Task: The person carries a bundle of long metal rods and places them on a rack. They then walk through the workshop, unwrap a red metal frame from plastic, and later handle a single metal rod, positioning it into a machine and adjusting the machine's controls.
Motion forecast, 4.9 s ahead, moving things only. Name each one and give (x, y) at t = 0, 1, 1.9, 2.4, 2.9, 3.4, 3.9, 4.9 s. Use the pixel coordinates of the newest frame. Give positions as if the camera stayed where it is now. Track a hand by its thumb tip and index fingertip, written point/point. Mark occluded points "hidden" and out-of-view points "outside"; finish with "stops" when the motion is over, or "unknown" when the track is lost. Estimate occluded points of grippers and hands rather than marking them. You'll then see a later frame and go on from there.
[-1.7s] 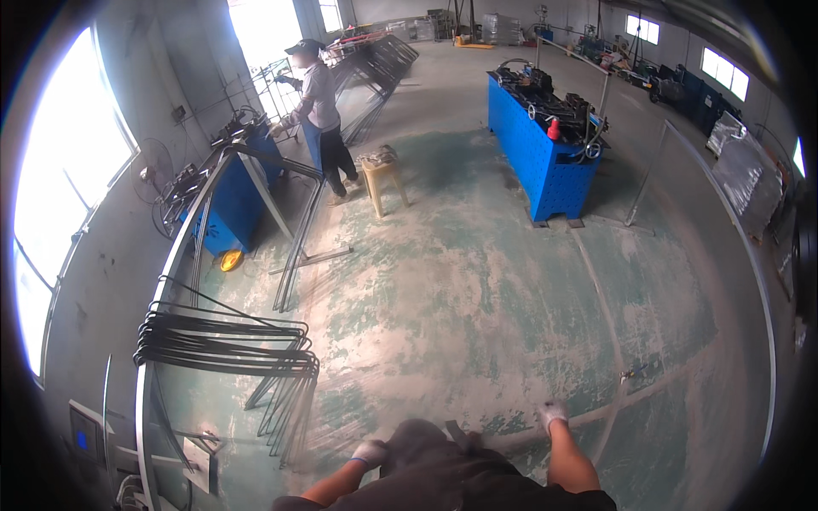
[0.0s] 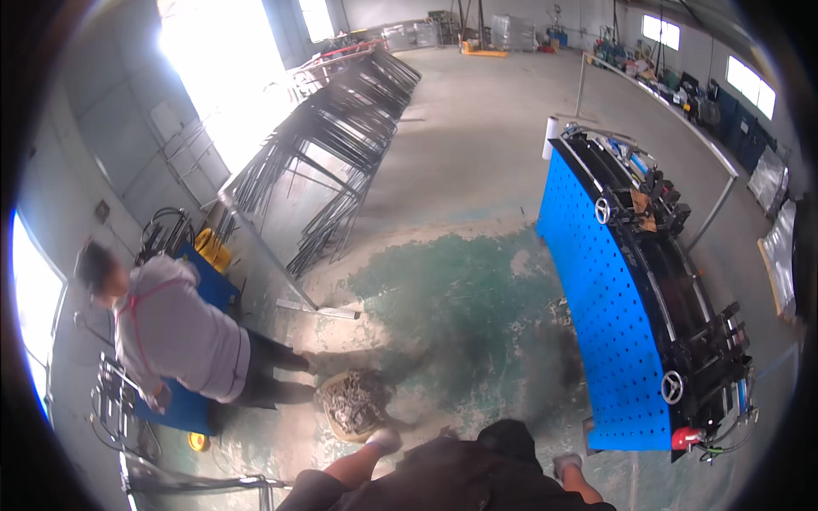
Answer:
left hand: (401, 438)/(399, 438) (453, 220)/(452, 226) (456, 143)/(454, 148) (444, 110)/(443, 113) (441, 96)/(440, 100) (434, 87)/(433, 90) (430, 84)/(428, 86) (424, 68)/(423, 70)
right hand: (555, 462)/(557, 460) (543, 221)/(547, 227) (510, 109)/(512, 113) (516, 147)/(519, 151) (487, 91)/(489, 93) (481, 96)/(483, 98) (474, 90)/(475, 92) (469, 78)/(470, 80)

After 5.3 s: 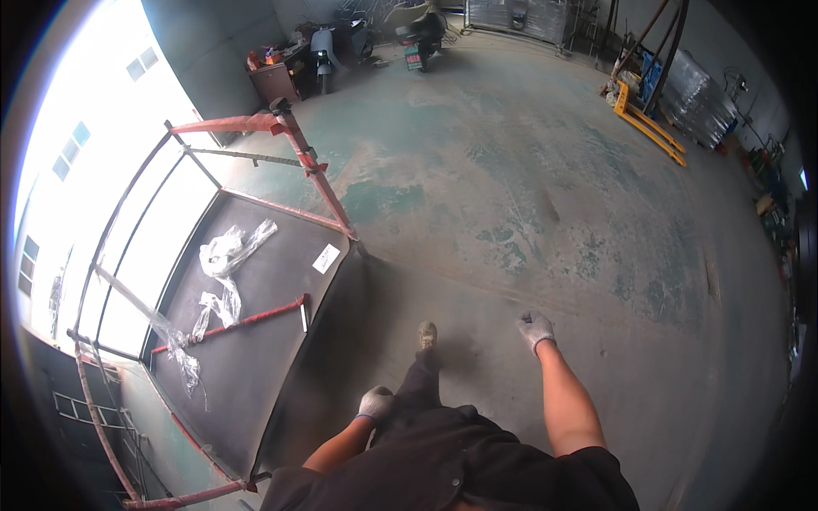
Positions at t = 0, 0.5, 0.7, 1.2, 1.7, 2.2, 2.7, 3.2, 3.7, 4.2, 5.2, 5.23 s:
left hand: (393, 393)/(391, 393) (392, 247)/(388, 248) (398, 237)/(394, 241) (387, 165)/(387, 169) (369, 113)/(368, 118) (368, 86)/(369, 90) (356, 66)/(355, 70) (358, 66)/(356, 71) (359, 46)/(358, 50) (355, 60)/(355, 64) (304, 81)/(305, 85) (299, 82)/(300, 86)
right hand: (519, 322)/(523, 321) (528, 329)/(529, 338) (529, 300)/(528, 309) (455, 110)/(459, 113) (485, 153)/(488, 161) (428, 62)/(430, 64) (423, 65)/(426, 68) (406, 52)/(408, 54) (389, 46)/(391, 48) (384, 52)/(387, 54) (304, 78)/(304, 78) (299, 79)/(299, 80)

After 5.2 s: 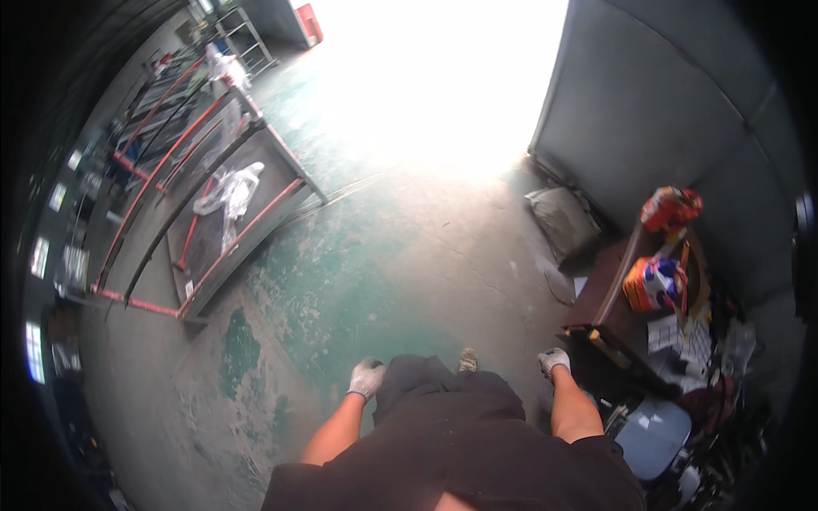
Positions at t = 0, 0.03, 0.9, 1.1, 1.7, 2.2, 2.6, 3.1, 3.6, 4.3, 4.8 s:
red metal frame cart with plastic-wrapped rail: (211, 204) (211, 204) (211, 204) (211, 204) (211, 204) (194, 103) (187, 113) (177, 119) (152, 140) (132, 178) (129, 206)
left hand: (383, 367)/(381, 364) (383, 354)/(380, 351) (253, 174)/(254, 176) (245, 146)/(242, 149) (235, 92)/(217, 101) (225, 107)/(215, 114) (233, 109)/(222, 112) (198, 122)/(188, 128) (149, 167)/(139, 174) (117, 253)/(112, 258) (120, 237)/(119, 243)
right hand: (539, 352)/(542, 353) (541, 340)/(544, 340) (451, 181)/(455, 183) (383, 126)/(387, 127) (229, 88)/(212, 86) (218, 92)/(212, 92) (214, 88)/(214, 90) (199, 100)/(198, 100) (168, 131)/(166, 129) (132, 181)/(130, 178) (162, 136)/(161, 136)

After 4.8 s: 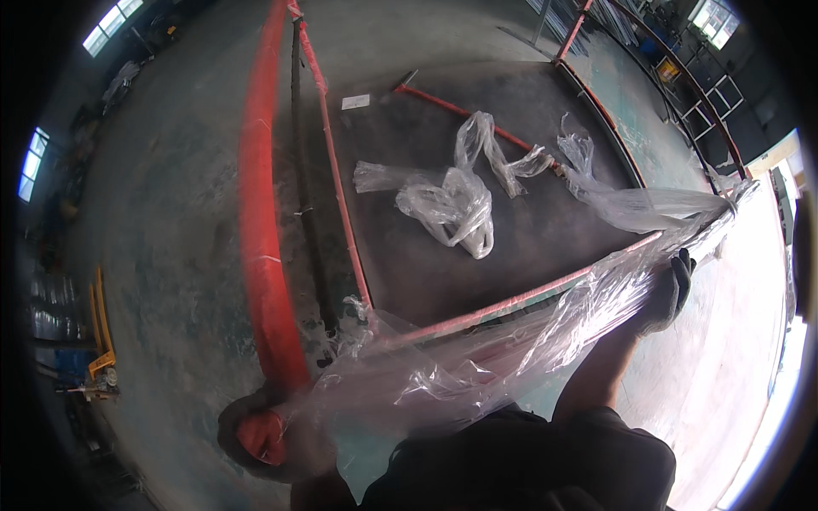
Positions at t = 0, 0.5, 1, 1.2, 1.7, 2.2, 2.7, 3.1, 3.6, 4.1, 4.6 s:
red metal frame cart with plastic-wrapped rail: (473, 192) (483, 113) (418, 76) (390, 64) (426, 98) (515, 104) (646, 129) (665, 120) (679, 120) (685, 134) (693, 155)
left hand: (307, 409)/(288, 411) (169, 290)/(165, 277) (168, 221)/(169, 218) (171, 193)/(170, 198) (194, 155)/(186, 155) (493, 107)/(485, 88) (498, 117)/(488, 126) (657, 150)/(649, 152) (672, 172)/(671, 158) (679, 187)/(685, 174) (670, 187)/(669, 182)
right hand: (669, 272)/(672, 257) (598, 194)/(618, 176) (494, 129)/(501, 114) (444, 93)/(445, 82) (389, 82)/(399, 61) (595, 109)/(598, 108) (717, 155)/(728, 152) (741, 177)/(742, 175) (752, 209)/(747, 212) (744, 207)/(741, 209) (741, 196)/(738, 192)

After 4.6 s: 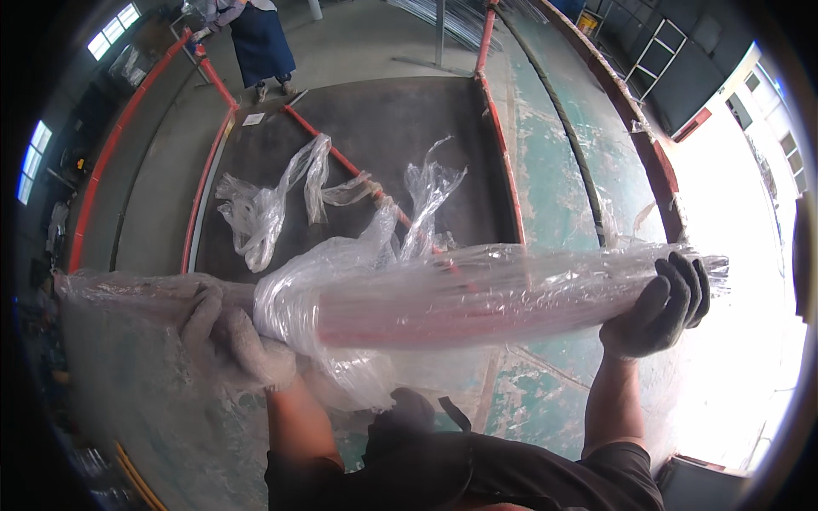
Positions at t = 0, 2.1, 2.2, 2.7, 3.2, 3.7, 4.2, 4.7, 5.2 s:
red metal frame cart with plastic-wrapped rail: (358, 198) (109, 304) (119, 296) (105, 274) (337, 114) stops
left hand: (249, 303)/(219, 300) (223, 451)/(225, 451) (211, 452)/(214, 453) (162, 390)/(165, 389) (129, 323)/(130, 324) (121, 264)/(123, 265) (126, 208)/(129, 211) (133, 167)/(136, 169) (148, 146)/(151, 149)
right hand: (661, 276)/(658, 262) (96, 312)/(99, 300) (105, 308)/(112, 300) (111, 302)/(116, 307) (204, 373)/(214, 381) (160, 235)/(169, 235) (168, 237)/(173, 240) (186, 136)/(189, 140) (198, 80)/(200, 82)

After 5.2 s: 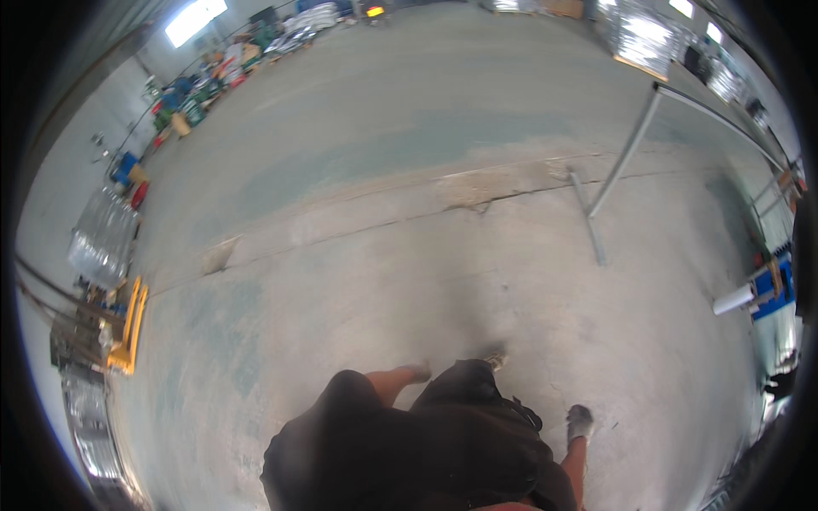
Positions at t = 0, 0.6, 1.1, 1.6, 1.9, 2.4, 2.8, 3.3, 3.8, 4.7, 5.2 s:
left hand: (427, 373)/(427, 372) (576, 271)/(570, 272) (639, 287)/(632, 289) (692, 279)/(683, 277) (702, 269)/(696, 268) (737, 296)/(731, 295) (751, 306)/(746, 306) (751, 300)/(748, 298) (764, 303)/(761, 302) (781, 321)/(778, 321) (778, 318)/(776, 318)
right hand: (575, 408)/(573, 408) (573, 436)/(568, 441) (683, 382)/(677, 388) (650, 414)/(643, 415) (667, 385)/(660, 390) (734, 380)/(729, 383) (721, 394)/(717, 395) (743, 369)/(737, 374) (761, 375)/(757, 379) (768, 382)/(764, 385) (765, 381)/(762, 384)

